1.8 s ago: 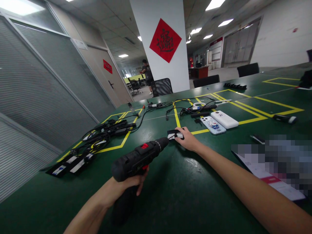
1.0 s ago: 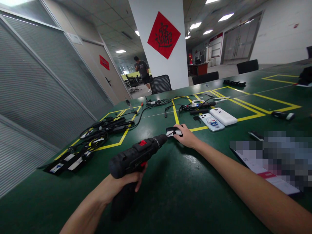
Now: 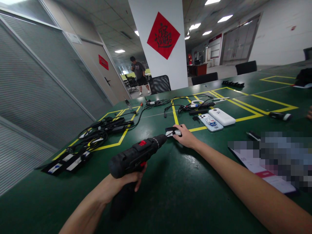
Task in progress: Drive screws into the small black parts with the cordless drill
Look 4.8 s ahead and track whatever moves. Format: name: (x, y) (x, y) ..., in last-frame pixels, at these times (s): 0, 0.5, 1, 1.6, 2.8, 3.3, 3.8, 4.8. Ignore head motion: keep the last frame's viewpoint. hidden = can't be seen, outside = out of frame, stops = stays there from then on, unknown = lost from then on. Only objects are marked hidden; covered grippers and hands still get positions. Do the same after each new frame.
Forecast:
black and red cordless drill: (135, 159) (135, 159) (134, 160) (134, 159) (134, 162) (129, 164) (134, 164) (134, 163)

